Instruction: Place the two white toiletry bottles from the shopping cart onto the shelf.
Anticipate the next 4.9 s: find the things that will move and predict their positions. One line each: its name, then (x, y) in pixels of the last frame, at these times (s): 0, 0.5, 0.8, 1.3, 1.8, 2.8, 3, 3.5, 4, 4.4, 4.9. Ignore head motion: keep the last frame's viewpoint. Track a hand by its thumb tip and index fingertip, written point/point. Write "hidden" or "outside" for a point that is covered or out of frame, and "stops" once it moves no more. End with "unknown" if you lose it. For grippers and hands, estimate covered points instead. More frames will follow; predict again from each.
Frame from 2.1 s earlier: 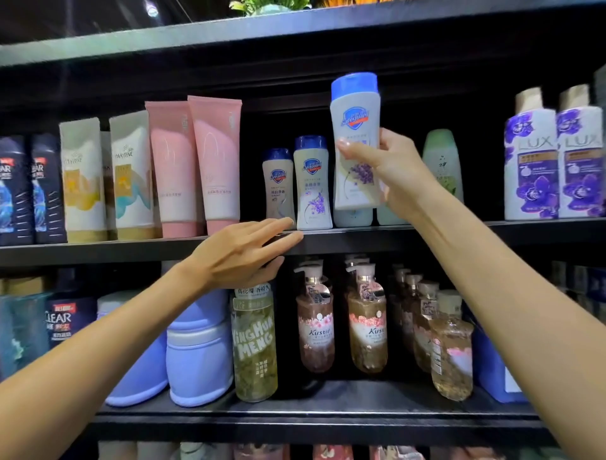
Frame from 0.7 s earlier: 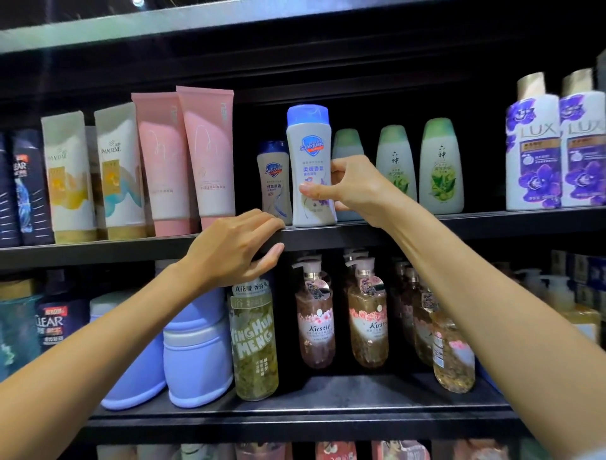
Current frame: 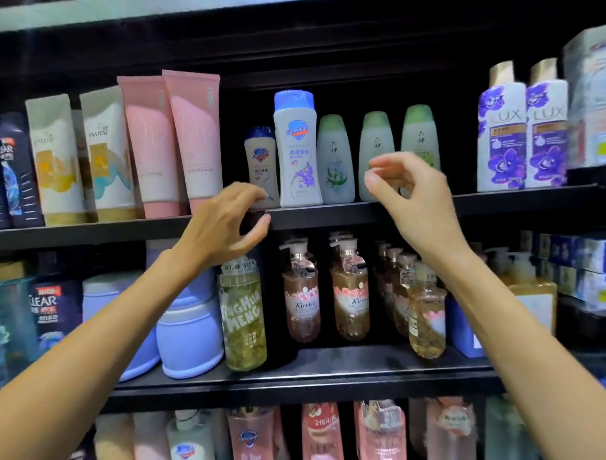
left hand: (268, 211)/(261, 198) outside outside outside outside outside outside outside outside outside outside
right hand: (366, 175)/(367, 165) outside outside unknown

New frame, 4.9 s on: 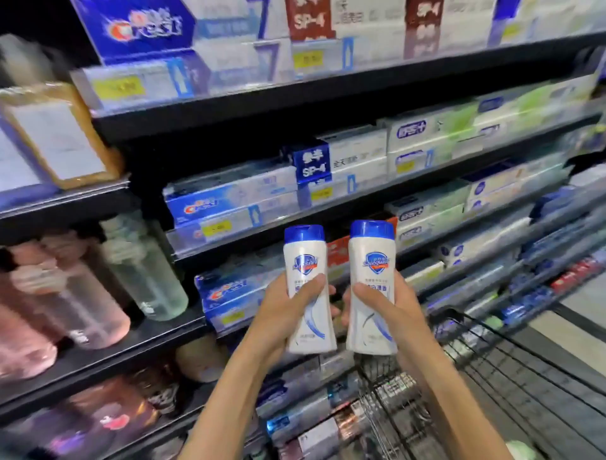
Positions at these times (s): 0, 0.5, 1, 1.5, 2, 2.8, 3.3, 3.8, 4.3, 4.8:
white Safeguard bottle with blue cap and blue swirl: (309, 289) outside hidden hidden hidden hidden hidden hidden hidden hidden
white Safeguard bottle with blue cap and blue swirl: (372, 287) (15, 274) outside hidden hidden hidden hidden hidden hidden hidden
left hand: (325, 279)/(323, 282) outside unknown
right hand: (345, 289)/(353, 274) outside unknown

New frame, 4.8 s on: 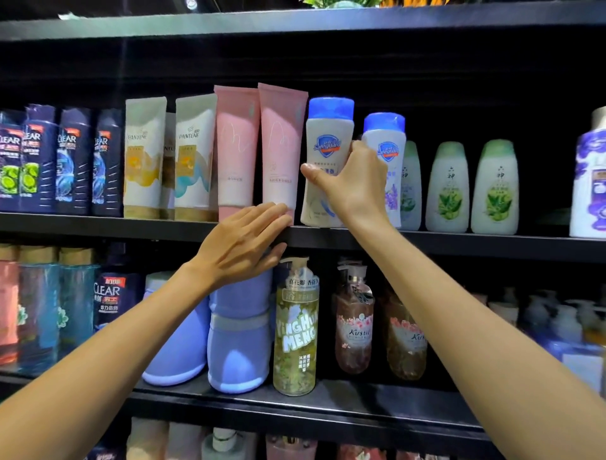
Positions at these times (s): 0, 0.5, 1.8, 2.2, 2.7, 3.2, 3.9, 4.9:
left hand: (284, 235)/(287, 214) (284, 237)/(281, 217) (284, 235)/(278, 211) (450, 435)/(439, 384) outside unknown
right hand: (300, 161)/(331, 155) (314, 186)/(337, 178) (347, 228)/(351, 209) outside unknown

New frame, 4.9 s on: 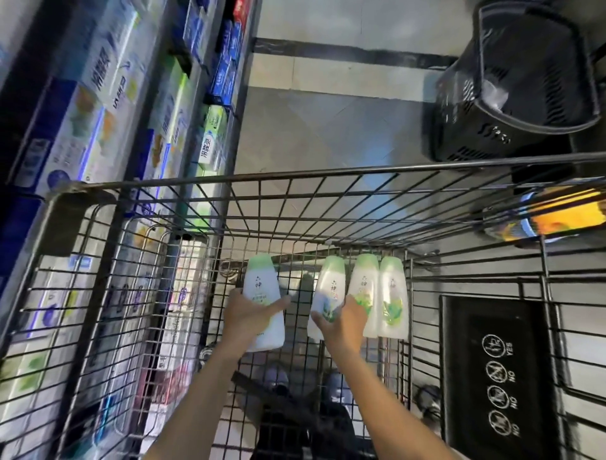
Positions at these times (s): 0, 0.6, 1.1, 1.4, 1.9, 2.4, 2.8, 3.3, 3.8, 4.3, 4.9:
white bottle with green cap and green leaf label: (262, 303) (247, 308) (196, 353) hidden hidden hidden hidden hidden hidden hidden hidden
white bottle with green cap and blue-green label: (329, 296) (318, 292) (296, 325) outside hidden hidden hidden hidden hidden hidden hidden
left hand: (289, 299)/(262, 297) (258, 306)/(260, 299) (212, 364)/(216, 322) unknown
right hand: (314, 311)/(341, 305) (304, 311)/(330, 299) (255, 370)/(288, 291) outside unknown

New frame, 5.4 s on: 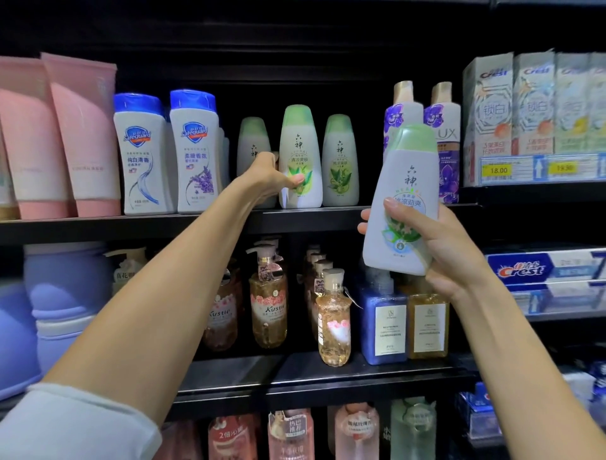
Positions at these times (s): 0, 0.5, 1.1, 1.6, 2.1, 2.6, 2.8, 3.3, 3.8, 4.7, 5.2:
white bottle with green cap and green leaf label: (300, 157) (279, 150) (279, 150) (279, 150) (279, 150) (279, 150) (279, 150) hidden hidden hidden hidden
white bottle with green cap and blue-green label: (403, 200) (399, 128) (333, 146) (309, 146) (305, 146) (306, 148) (306, 149) (303, 149) (303, 153) hidden hidden
left hand: (304, 182)/(289, 174) (314, 191)/(318, 166) (296, 224)/(303, 214) (287, 222)/(293, 213) (271, 225)/(279, 212) (270, 225)/(278, 212) (271, 225)/(278, 212) (270, 225)/(278, 214) (294, 252)/(298, 231) outside unknown
right hand: (388, 202)/(378, 192) (389, 131)/(379, 123) (325, 153)/(328, 147) (301, 153)/(305, 150) (296, 154)/(302, 147) (297, 157)/(304, 151) (297, 158)/(305, 151) (294, 159)/(306, 152) (412, 260)/(408, 247) unknown

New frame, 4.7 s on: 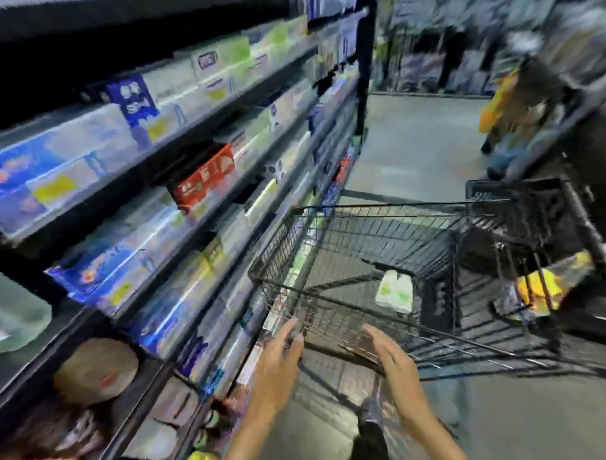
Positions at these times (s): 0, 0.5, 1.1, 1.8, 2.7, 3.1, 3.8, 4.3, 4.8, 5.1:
white bottle with green cap and green leaf label: (386, 288) (386, 288) (386, 288) (388, 287) (361, 284) (362, 281) (366, 264) (338, 213) (188, 150) outside
white bottle with green cap and green leaf label: (403, 293) (403, 293) (403, 293) (405, 289) (397, 295) (394, 296) (390, 287) (373, 214) (258, 130) outside
left hand: (301, 335)/(302, 321) (379, 264)/(376, 260) (387, 277)/(386, 279) (392, 292)/(381, 285) (367, 286)/(358, 282) (367, 280)/(363, 286) (371, 267)/(372, 268) (349, 211)/(340, 213) (197, 143)/(193, 144) outside
right hand: (372, 339)/(357, 326) (425, 265)/(418, 259) (409, 276)/(410, 276) (398, 297)/(410, 291) (388, 297)/(408, 293) (386, 289)/(399, 297) (383, 279)/(383, 284) (368, 212)/(365, 207) (254, 121)/(232, 124) outside

